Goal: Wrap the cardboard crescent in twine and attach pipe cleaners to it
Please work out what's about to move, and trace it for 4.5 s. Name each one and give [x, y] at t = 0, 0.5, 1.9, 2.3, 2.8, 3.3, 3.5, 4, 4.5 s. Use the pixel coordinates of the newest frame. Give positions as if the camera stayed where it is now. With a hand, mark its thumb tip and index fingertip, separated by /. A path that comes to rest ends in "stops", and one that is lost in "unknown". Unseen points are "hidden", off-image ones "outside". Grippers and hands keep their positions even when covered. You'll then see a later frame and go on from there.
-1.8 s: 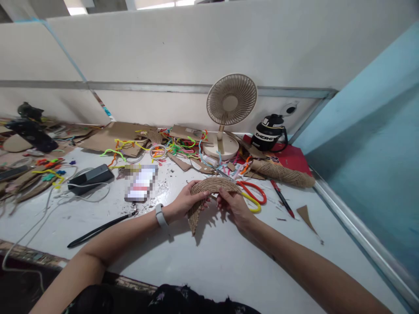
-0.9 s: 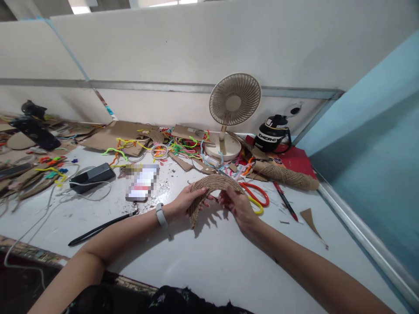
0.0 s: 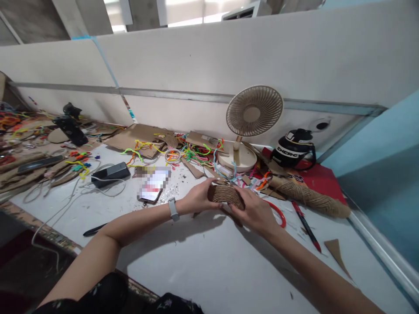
left hand: [222, 207]/[221, 182] [218, 208]/[220, 191] [213, 185]/[220, 203] [212, 186]/[220, 204] [213, 187]/[221, 206] [216, 187]/[219, 208] [215, 187]/[220, 206] [208, 180]/[224, 200] [219, 198]/[216, 197]
right hand: [231, 203]/[231, 187] [229, 209]/[229, 194] [225, 210]/[228, 186] [222, 214]/[230, 182] [272, 165]/[258, 161] [224, 216]/[223, 188] [223, 217]/[223, 187] [228, 214]/[227, 184] [236, 205]/[234, 184]

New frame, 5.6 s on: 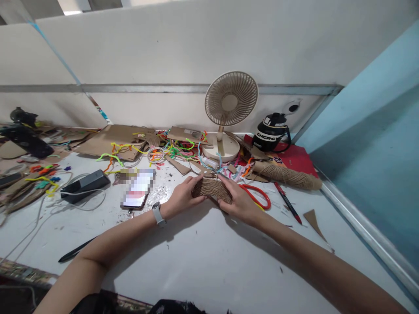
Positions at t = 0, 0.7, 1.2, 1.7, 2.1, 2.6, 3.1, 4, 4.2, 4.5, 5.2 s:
twine-wrapped cardboard crescent: [211, 188] [201, 188] [211, 211] stops
neon green pipe cleaner: [189, 142] [189, 142] [189, 142] [188, 142] [186, 135] [184, 101] [199, 101] [236, 152] [238, 154] [232, 156] [230, 161]
left hand: [206, 198]/[205, 176] [190, 193]/[194, 178] [199, 228]/[203, 199] [196, 140]/[191, 149] [190, 134]/[190, 140] [183, 93]/[186, 103] [198, 87]/[199, 98] [194, 134]/[199, 144] [205, 141]/[207, 146] [206, 147]/[209, 152] [210, 155]/[206, 164]
right hand: [219, 199]/[215, 175] [220, 190]/[219, 174] [226, 168]/[224, 168] [214, 167]/[211, 167] [214, 171]/[211, 171] [207, 158]/[204, 150] [194, 126]/[197, 111] [223, 143]/[223, 162] [221, 144]/[224, 162] [217, 149]/[224, 165] [216, 154]/[218, 164]

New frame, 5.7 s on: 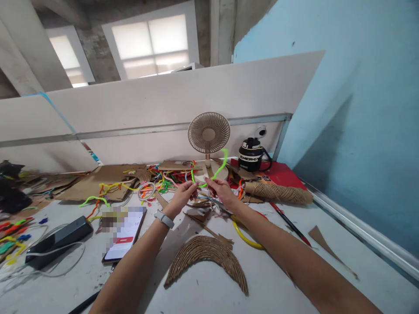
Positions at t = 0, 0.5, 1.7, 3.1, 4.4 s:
left hand: [199, 183]/[196, 191] [196, 178]/[194, 186] [208, 196]/[202, 206] [203, 187]/[197, 196] [206, 190]/[198, 202]
right hand: [205, 178]/[209, 187] [211, 166]/[216, 184] [210, 168]/[211, 186] [209, 170]/[216, 182] [204, 176]/[211, 188]

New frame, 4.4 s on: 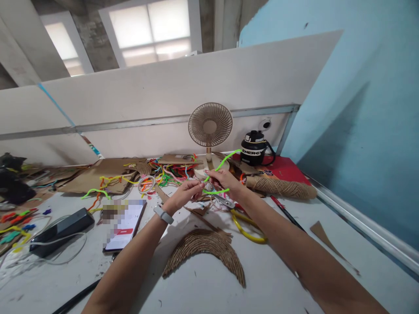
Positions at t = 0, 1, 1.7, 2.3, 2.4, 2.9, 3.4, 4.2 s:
neon green pipe cleaner: [213, 173] [218, 175] [210, 187] [206, 190] [202, 190] [189, 178] [186, 179] [198, 176]
left hand: [205, 184]/[197, 196] [202, 181]/[196, 192] [193, 170]/[192, 181] [191, 168]/[189, 176] [188, 166]/[186, 176] [170, 161]/[169, 170] [169, 160]/[170, 170] [192, 166]/[192, 179]

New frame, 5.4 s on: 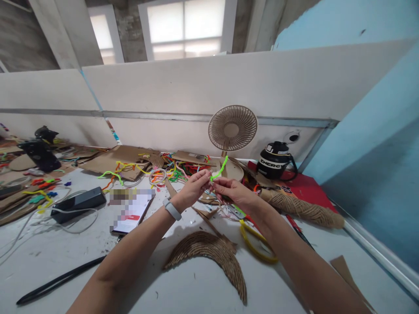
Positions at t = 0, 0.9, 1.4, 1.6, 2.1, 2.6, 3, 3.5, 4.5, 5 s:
neon green pipe cleaner: [215, 178] [213, 177] [214, 179] [212, 177] [214, 181] [219, 191] [224, 194] [222, 195] [223, 194] [220, 183]
left hand: [213, 174]/[209, 179] [209, 169]/[206, 179] [211, 173]/[206, 182] [210, 170]/[206, 179] [213, 173]/[209, 180] [216, 186]/[210, 196] [221, 198]/[217, 204] [223, 202]/[214, 209] [219, 197]/[214, 203] [219, 187]/[215, 193]
right hand: [212, 185]/[211, 189] [209, 183]/[211, 187] [211, 184]/[211, 190] [208, 182]/[211, 188] [212, 189]/[210, 192] [218, 194]/[220, 193] [223, 194]/[225, 196] [224, 196]/[223, 198] [225, 189]/[224, 191] [221, 186]/[221, 188]

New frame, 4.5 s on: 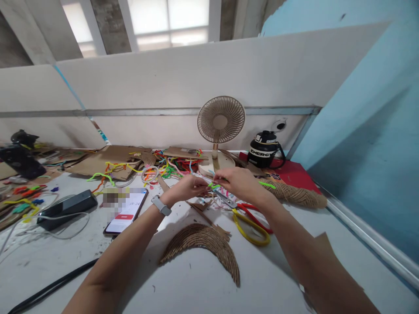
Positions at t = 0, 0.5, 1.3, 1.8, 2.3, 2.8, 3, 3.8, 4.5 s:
neon green pipe cleaner: [215, 186] [210, 175] [206, 172] [207, 171] [203, 173] [207, 176] [208, 178] [210, 179] [215, 183]
left hand: [210, 189]/[206, 195] [209, 179]/[207, 186] [205, 168]/[201, 181] [206, 170]/[203, 180] [203, 167]/[199, 177] [207, 172]/[200, 183] [206, 174]/[201, 185] [205, 175]/[202, 186] [209, 185]/[207, 191]
right hand: [216, 180]/[215, 183] [211, 178]/[212, 179] [208, 176]/[207, 177] [208, 176]/[206, 177] [206, 180]/[206, 183] [205, 185]/[206, 189] [206, 187]/[208, 190] [207, 178]/[216, 181] [217, 180]/[215, 181]

